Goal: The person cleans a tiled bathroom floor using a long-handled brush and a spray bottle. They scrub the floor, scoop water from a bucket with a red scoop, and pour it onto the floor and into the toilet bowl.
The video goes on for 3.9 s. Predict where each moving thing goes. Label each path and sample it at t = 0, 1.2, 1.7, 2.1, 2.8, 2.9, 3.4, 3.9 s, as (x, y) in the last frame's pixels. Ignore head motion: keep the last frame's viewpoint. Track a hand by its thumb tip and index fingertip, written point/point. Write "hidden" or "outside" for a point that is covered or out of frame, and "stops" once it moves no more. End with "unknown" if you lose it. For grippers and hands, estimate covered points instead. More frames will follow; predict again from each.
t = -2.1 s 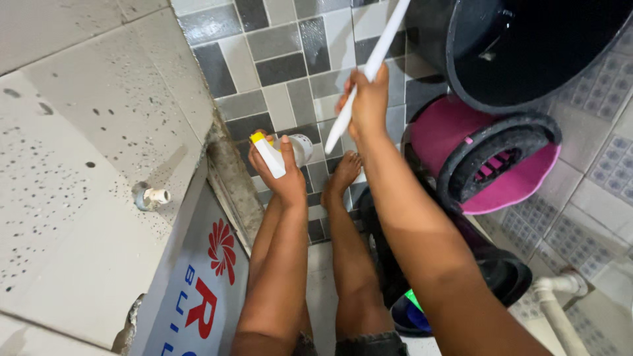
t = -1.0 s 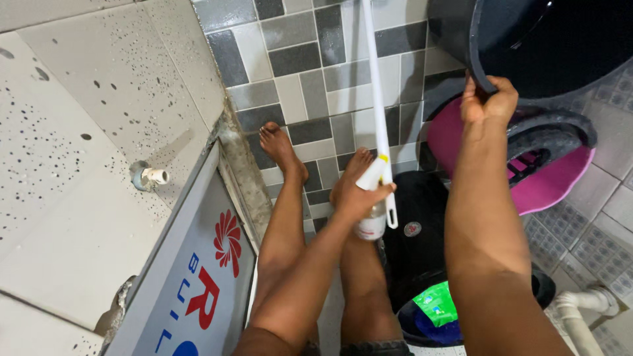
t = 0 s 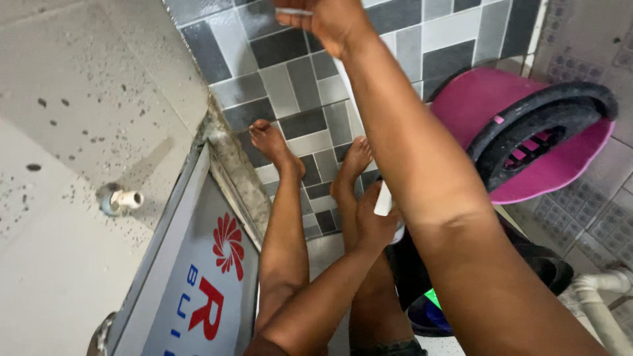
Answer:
spray bottle with white trigger and yellow nozzle: (389, 210) (353, 152) (344, 147) (336, 141) (340, 133) (341, 130) (343, 136) (336, 136)
white long-handled scrub brush: (346, 84) (511, 63) (480, 51) (424, 42) (527, 52) (509, 65) (512, 52) (507, 52)
left hand: (402, 201)/(392, 184) (371, 151)/(353, 139) (363, 140)/(341, 124) (354, 133)/(331, 119) (356, 125)/(331, 111) (355, 128)/(329, 112) (358, 130)/(331, 113) (353, 131)/(335, 121)

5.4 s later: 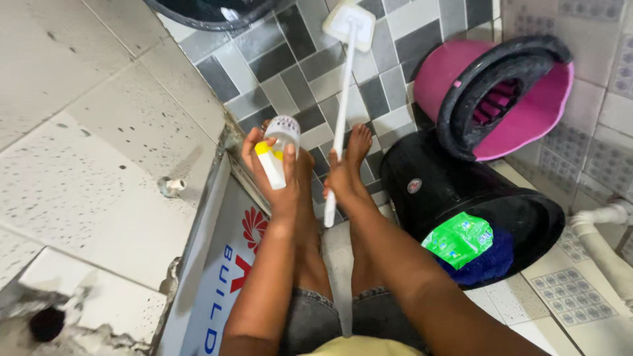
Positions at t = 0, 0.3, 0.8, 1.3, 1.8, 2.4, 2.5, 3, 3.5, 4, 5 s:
spray bottle with white trigger and yellow nozzle: (276, 150) (275, 165) (260, 194) (278, 180) (272, 137) outside outside outside outside outside outside
white long-handled scrub brush: (343, 104) (428, 44) (333, 87) (280, 71) (265, 59) outside outside outside outside outside outside
left hand: (290, 150)/(265, 137) (291, 159)/(273, 152) (280, 188)/(251, 172) (304, 176)/(272, 157) (295, 126)/(269, 107) outside outside outside outside outside outside
right hand: (334, 142)/(359, 128) (387, 78)/(406, 73) (339, 122)/(344, 122) (303, 88)/(294, 81) (300, 64)/(286, 56) outside outside outside outside outside outside

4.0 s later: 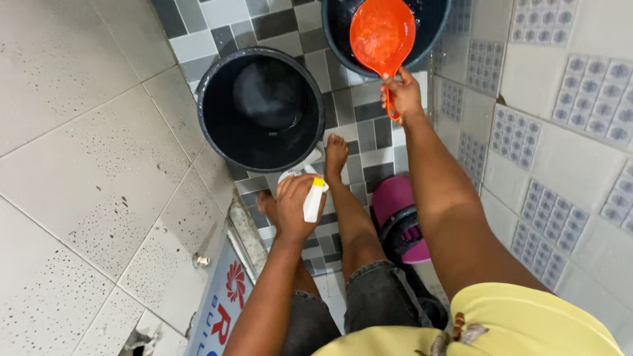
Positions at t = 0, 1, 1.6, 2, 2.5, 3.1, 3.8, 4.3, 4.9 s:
spray bottle with white trigger and yellow nozzle: (309, 196) (303, 216) (304, 214) (306, 208) (309, 207) (304, 208) (300, 205) (295, 207) (294, 208)
white long-handled scrub brush: (311, 166) (315, 190) (299, 190) (296, 185) (298, 182) (288, 187) (286, 185) (288, 182) (293, 186)
red plastic water scoop: (383, 40) (385, 165) (392, 116) (392, 102) (391, 20) (348, 9) outside (365, 7) outside
left hand: (324, 192)/(319, 179) (315, 215)/(308, 201) (315, 213)/(308, 199) (317, 204)/(307, 191) (319, 204)/(310, 189) (315, 204)/(306, 191) (310, 204)/(299, 190) stops
right hand: (385, 76)/(386, 66) (382, 187)/(390, 171) (400, 152)/(401, 132) (397, 148)/(396, 131) (402, 49)/(402, 38) (381, 46)/(377, 29) (392, 34)/(391, 18) (411, 35)/(405, 26) (391, 27)/(391, 11)

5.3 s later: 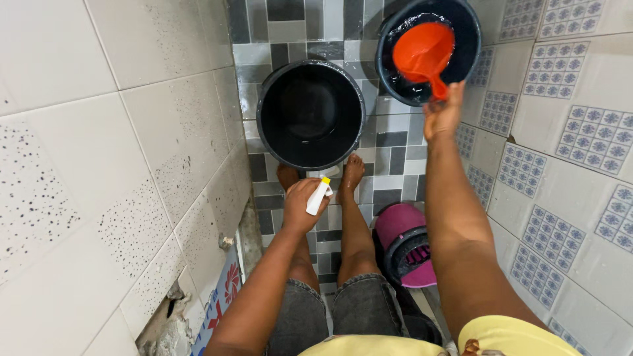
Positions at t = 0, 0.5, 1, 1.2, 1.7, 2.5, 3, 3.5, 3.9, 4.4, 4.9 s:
spray bottle with white trigger and yellow nozzle: (316, 196) (314, 202) (318, 204) (321, 201) (324, 189) (327, 169) (327, 157) (323, 152) (312, 159) (302, 179) (267, 193)
white long-handled scrub brush: (324, 175) (330, 177) (340, 179) (342, 173) (360, 139) (356, 127) (354, 114) (350, 111) (341, 127) (331, 156) (293, 163)
wide black bucket with grey rim: (311, 116) (320, 111) (359, 117) (379, 134) (438, 151) (423, 165) stops
red plastic water scoop: (423, 53) (434, 73) (434, 73) (434, 73) (434, 73) (442, 48) (433, 51) (426, 42) (439, 71) (589, 94) (433, 153)
left hand: (329, 199)/(325, 184) (329, 200)/(326, 189) (333, 202)/(329, 196) (334, 201)/(332, 194) (341, 188)/(336, 181) (339, 173)/(339, 164) (340, 157)/(338, 151) (333, 152)/(332, 147) (322, 156)/(322, 146) (312, 180)/(313, 167) (282, 195)/(281, 180)
right hand: (448, 90)/(455, 85) (350, 142)/(364, 136) (387, 144)/(404, 134) (409, 158)/(425, 148) (469, 167)/(486, 160) (428, 96)/(437, 92) (432, 96)/(438, 85) (436, 68)/(438, 77) (427, 117)/(423, 125) (480, 119)/(466, 128) (388, 168)/(386, 171)

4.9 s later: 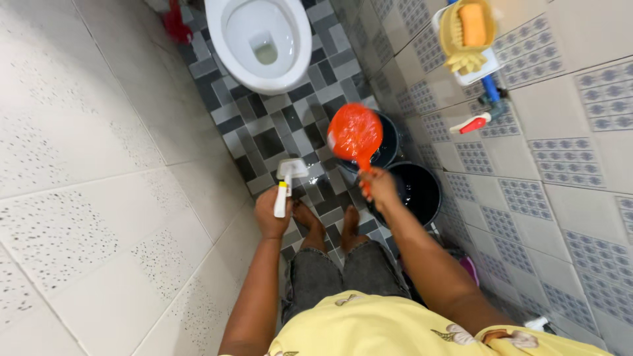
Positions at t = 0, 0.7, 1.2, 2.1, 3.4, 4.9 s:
spray bottle with white trigger and yellow nozzle: (281, 200) (255, 179) (262, 169) (256, 126) (260, 147) (257, 169)
white long-handled scrub brush: (289, 176) (274, 173) (290, 164) (280, 127) (284, 154) (265, 137)
red plastic water scoop: (355, 134) (394, 110) hidden hidden outside (372, 112)
left hand: (290, 199)/(285, 188) (264, 174)/(262, 166) (274, 164)/(271, 155) (268, 124)/(263, 113) (270, 145)/(267, 138) (263, 160)/(260, 153)
right hand: (362, 171)/(364, 175) (374, 161)/(372, 165) outside (480, 39)/(472, 36) (445, 83)/(437, 90) (384, 147)/(384, 144)

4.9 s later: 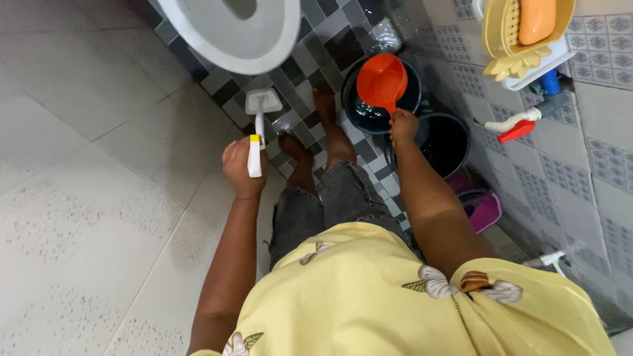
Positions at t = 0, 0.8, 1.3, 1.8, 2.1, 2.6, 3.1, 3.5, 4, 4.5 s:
spray bottle with white trigger and yellow nozzle: (254, 156) (257, 146) (241, 152) (247, 172) (245, 175) (246, 174) (246, 178) (246, 176) (253, 179) (250, 180)
white long-handled scrub brush: (259, 119) (279, 96) (255, 105) (252, 132) (246, 132) (245, 139) (245, 148) (244, 149) (253, 153) (250, 151)
red plastic water scoop: (382, 82) (371, 93) (368, 94) (283, 31) (304, 15) (377, 26) (323, 19) (357, 34) (332, 55) (352, 67)
left hand: (260, 145)/(256, 138) (266, 141)/(266, 137) (252, 145)/(250, 136) (256, 163)/(251, 154) (252, 166)/(246, 156) (251, 166)/(244, 157) (252, 169)/(243, 161) (252, 168)/(243, 161) (259, 171)/(250, 163) (257, 172)/(248, 164)
right hand: (393, 111)/(393, 107) (372, 106)/(374, 102) (395, 122)/(393, 112) (319, 36)/(314, 36) (333, 52)/(332, 42) (401, 62)/(402, 46) (372, 16)/(368, 9) (394, 37)/(389, 32) (376, 54)/(373, 51) (397, 55)/(392, 57)

